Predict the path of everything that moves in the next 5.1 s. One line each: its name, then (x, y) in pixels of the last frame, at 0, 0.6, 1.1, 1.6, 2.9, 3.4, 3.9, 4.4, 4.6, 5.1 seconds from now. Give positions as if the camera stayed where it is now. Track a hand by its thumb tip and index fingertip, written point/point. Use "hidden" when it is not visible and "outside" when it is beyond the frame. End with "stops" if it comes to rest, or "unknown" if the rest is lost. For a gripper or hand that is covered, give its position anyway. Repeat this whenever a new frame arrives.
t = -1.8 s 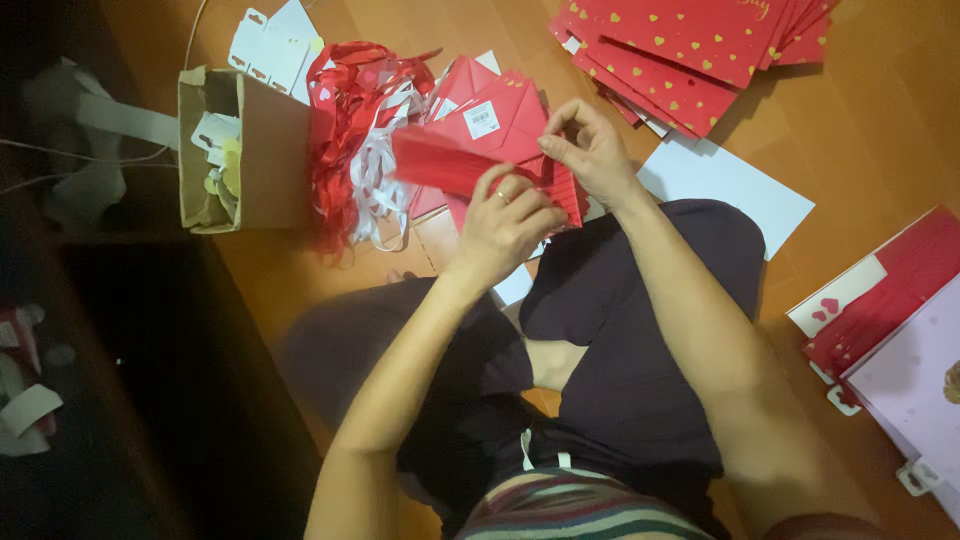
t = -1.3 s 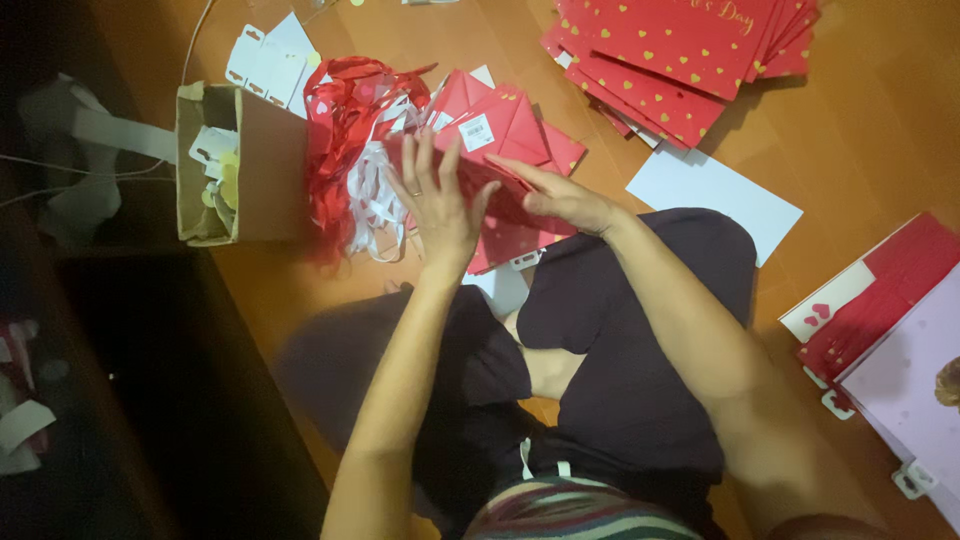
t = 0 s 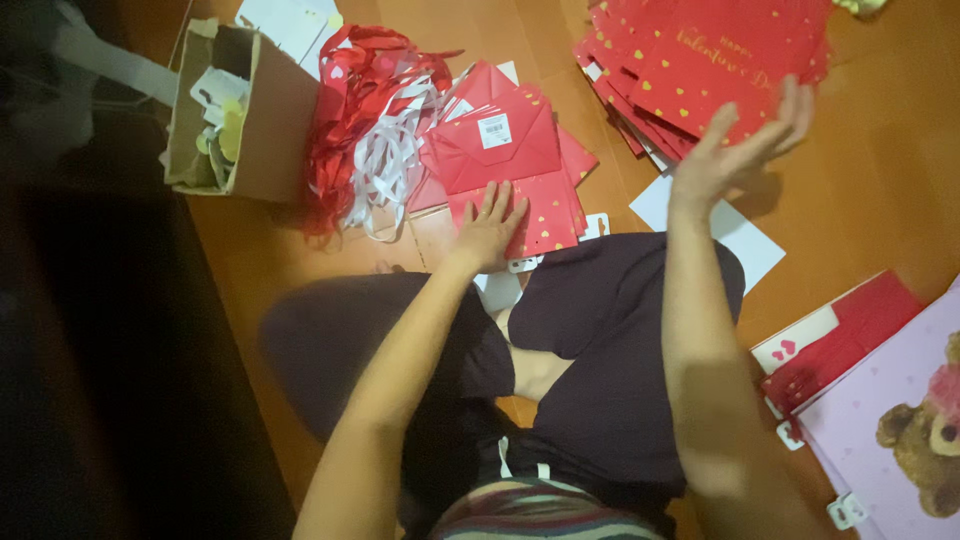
red Valentine's gift bag with gold hearts: (727, 60) (663, 57) stops
red Valentine's gift bag with gold hearts: (507, 172) (448, 152) (501, 159) (398, 137) (376, 177) (386, 181) (389, 190) (361, 177) (375, 172) (415, 148)
white cardboard insert: (717, 228) (717, 228) (717, 228) (717, 228) (717, 228) (722, 227) (705, 217) (523, 182) hidden hidden
left hand: (505, 259)/(527, 195) (521, 195)/(520, 188) (571, 216)/(569, 205) (523, 196)/(528, 164) (463, 158)/(468, 146) (464, 158)/(462, 124) (461, 171)/(474, 118) (454, 185)/(484, 114) (466, 203)/(507, 135) (451, 189)/(483, 123)
right hand: (731, 103)/(791, 80) (501, 206)/(501, 201) (558, 190)/(562, 189) (520, 158)/(526, 148) (738, 209)/(758, 205) (779, 237)/(785, 231) (687, 209)/(710, 192) (583, 175)/(578, 164) (575, 160)/(578, 159) (498, 134)/(492, 124)

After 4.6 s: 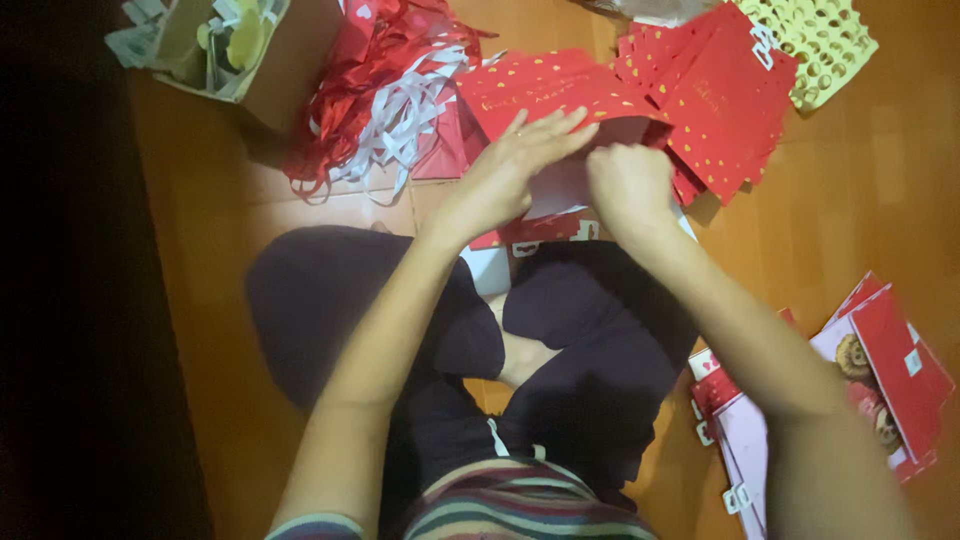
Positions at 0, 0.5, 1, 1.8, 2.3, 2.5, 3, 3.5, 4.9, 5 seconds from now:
red Valentine's gift bag with gold hearts: (558, 120) (539, 116) (544, 144) (552, 146) (559, 143) (557, 145) (554, 147) (554, 157) (573, 128) (561, 142)
left hand: (520, 181)/(592, 126) (512, 165)/(577, 109) (496, 164)/(567, 96) (502, 163)/(571, 102) (521, 161)/(581, 112) (514, 156)/(577, 102) (508, 151)/(576, 92) (512, 154)/(578, 98) (515, 183)/(488, 78) (508, 183)/(496, 106)
right hand: (602, 167)/(602, 168) (531, 127)/(524, 116) (520, 124)/(516, 106) (508, 138)/(507, 112) (521, 136)/(522, 105) (499, 155)/(499, 123) (504, 148)/(502, 126) (510, 155)/(507, 135) (586, 170)/(619, 104) (583, 168)/(600, 117)

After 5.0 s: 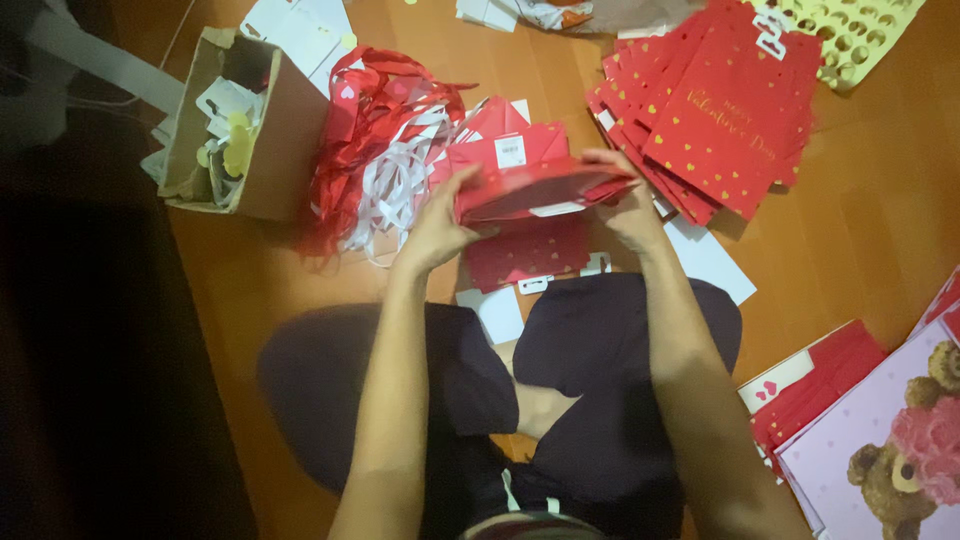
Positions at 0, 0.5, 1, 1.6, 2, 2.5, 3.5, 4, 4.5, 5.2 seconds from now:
red Valentine's gift bag with gold hearts: (540, 192) (520, 166) (515, 166) (511, 173) (515, 155) (744, 102) (728, 114) stops
red Valentine's gift bag with gold hearts: (525, 247) (525, 247) (525, 247) (525, 247) (525, 247) (525, 247) (518, 176) (538, 190) (511, 206) (546, 256)
left hand: (497, 237)/(475, 163) (476, 210)/(452, 185) (484, 210)/(448, 178) (553, 251)/(530, 184) (558, 247)/(547, 178) (524, 274)/(549, 220) (530, 203)/(531, 196) (558, 258)/(572, 235) (504, 212)/(515, 193) (506, 221)/(519, 212)
right hand: (578, 206)/(587, 153) (553, 204)/(570, 171) (563, 203)/(573, 163) (556, 199)/(568, 172) (589, 175)/(592, 170) (789, 154)/(815, 141) (540, 223)/(540, 216) (536, 189)/(542, 181) (522, 237)/(528, 228) (707, 275)/(736, 255)

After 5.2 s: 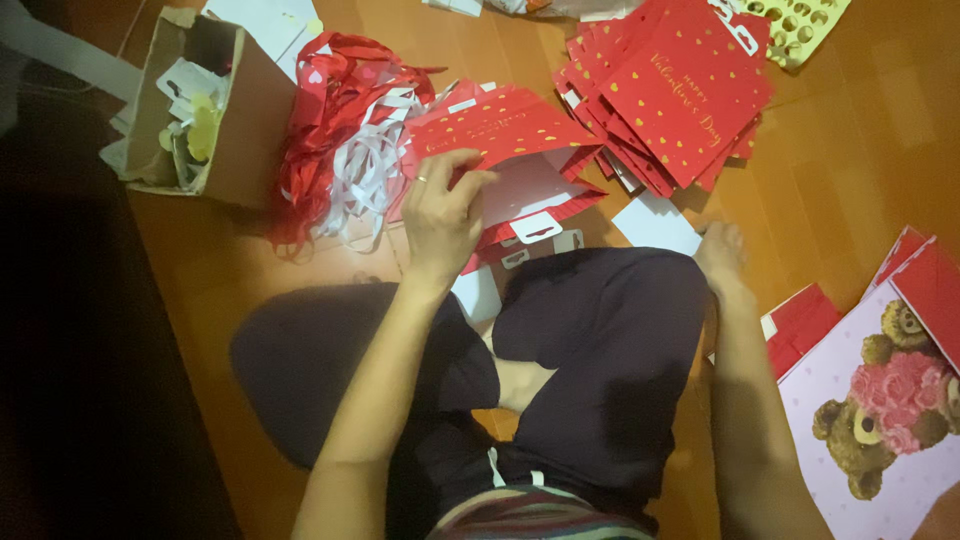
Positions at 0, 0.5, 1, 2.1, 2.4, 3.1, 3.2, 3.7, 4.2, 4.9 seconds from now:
red Valentine's gift bag with gold hearts: hidden (347, 196) (329, 217) (440, 174) (443, 179) (444, 193) (443, 194) (453, 189) (397, 164) (503, 105)
white cardboard insert: (658, 228) (742, 234) (509, 151) hidden hidden hidden hidden hidden hidden hidden
left hand: (477, 187)/(489, 176) (493, 185)/(486, 161) (466, 190)/(448, 141) (446, 231)/(453, 144) (449, 233)/(456, 148) (452, 233)/(459, 148) (452, 236)/(459, 150) (449, 227)/(445, 144) (443, 208)/(443, 156) (475, 185)/(431, 106)
right hand: (673, 246)/(699, 225) (771, 249)/(788, 250) (558, 174)/(562, 157) (491, 150)/(501, 146) (488, 153)/(498, 149) (475, 178)/(480, 143) (469, 184)/(470, 144) (462, 199)/(460, 180) (470, 208)/(472, 195) (550, 159)/(566, 93)

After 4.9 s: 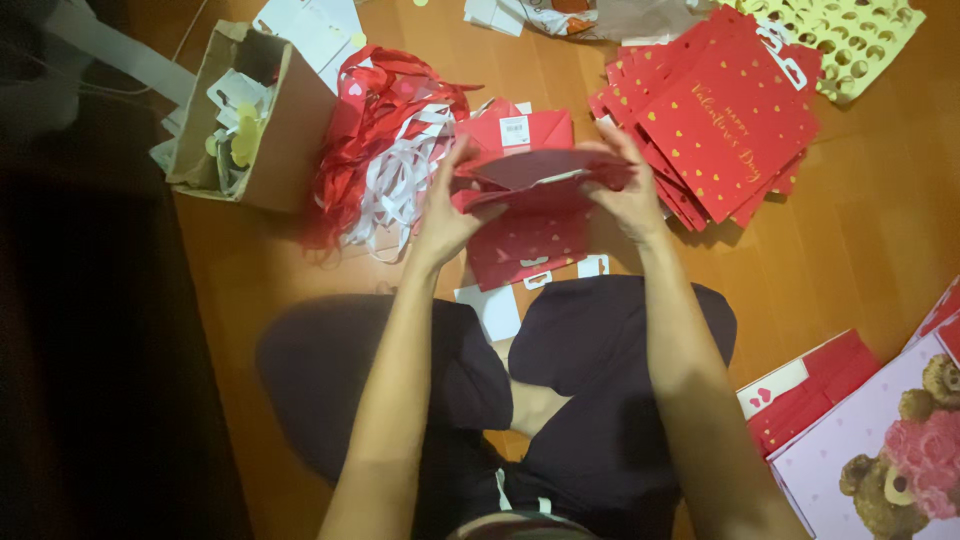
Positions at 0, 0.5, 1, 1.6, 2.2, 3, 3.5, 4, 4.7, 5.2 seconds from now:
red Valentine's gift bag with gold hearts: (540, 180) (538, 179) (542, 178) (541, 200) (527, 163) (516, 165) (735, 102) (717, 122) stops
left hand: (504, 213)/(466, 134) (505, 197)/(482, 145) (468, 163)/(476, 136) (483, 190)/(495, 172) (460, 168)/(462, 161) (559, 238)/(542, 173) (559, 256)/(543, 194) (520, 182)/(482, 124) (513, 275)/(509, 244) (486, 294)/(480, 287)
right hand: (582, 190)/(603, 125) (558, 194)/(565, 160) (573, 200)/(574, 165) (589, 191)/(582, 161) (579, 176)/(570, 170) (571, 182)/(580, 172) (766, 158)/(806, 141) (547, 175)/(572, 130) (656, 146)/(645, 105) (576, 201)/(576, 178)

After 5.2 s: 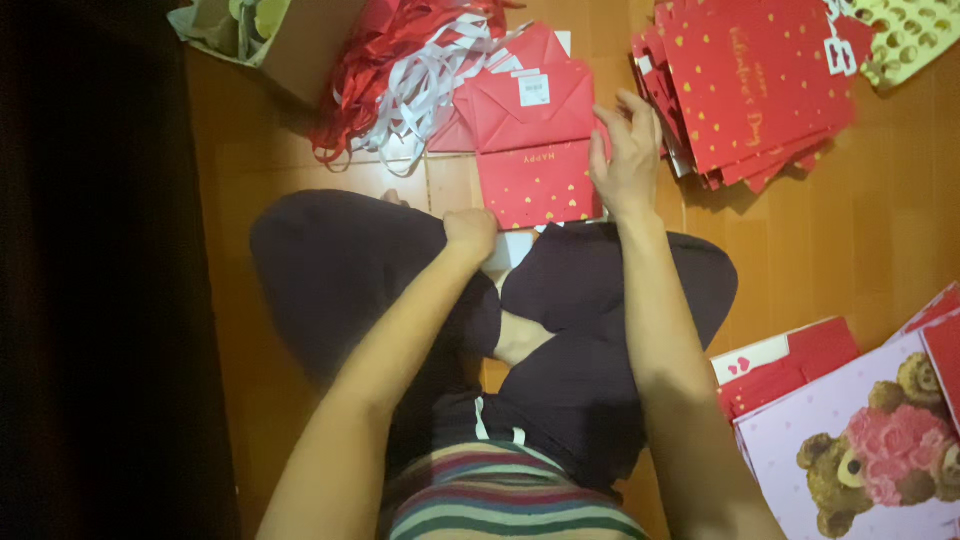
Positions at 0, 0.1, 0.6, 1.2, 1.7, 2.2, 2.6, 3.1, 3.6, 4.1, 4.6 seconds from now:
red Valentine's gift bag with gold hearts: (534, 145) (534, 145) (534, 145) (531, 137) (548, 101) (552, 120) (542, 108) (533, 117) (528, 125) (530, 113) (525, 104)
white cardboard insert: (511, 249) (511, 249) (631, 76) (629, 80) (628, 55) (628, 55) (628, 55) (628, 55) (618, 84) (619, 109) (616, 82)
left hand: (490, 226)/(485, 219) (492, 217)/(492, 214) (526, 192)/(517, 123) (510, 182)/(513, 180) (516, 135)/(534, 109) (530, 160)/(555, 129) (525, 155)/(551, 128) (482, 107)/(490, 84) (488, 120)/(495, 86) (493, 140)/(480, 81) (495, 135)/(486, 77)
right hand: (599, 134)/(604, 108) (600, 131)/(606, 107) (618, 115)/(622, 104) (638, 123)/(661, 72) (537, 172)/(538, 157) (529, 169)/(528, 144) (515, 193)/(510, 165) (508, 192)/(504, 179) (626, 127)/(658, 99) (668, 73)/(682, 69) (643, 103)/(653, 105)

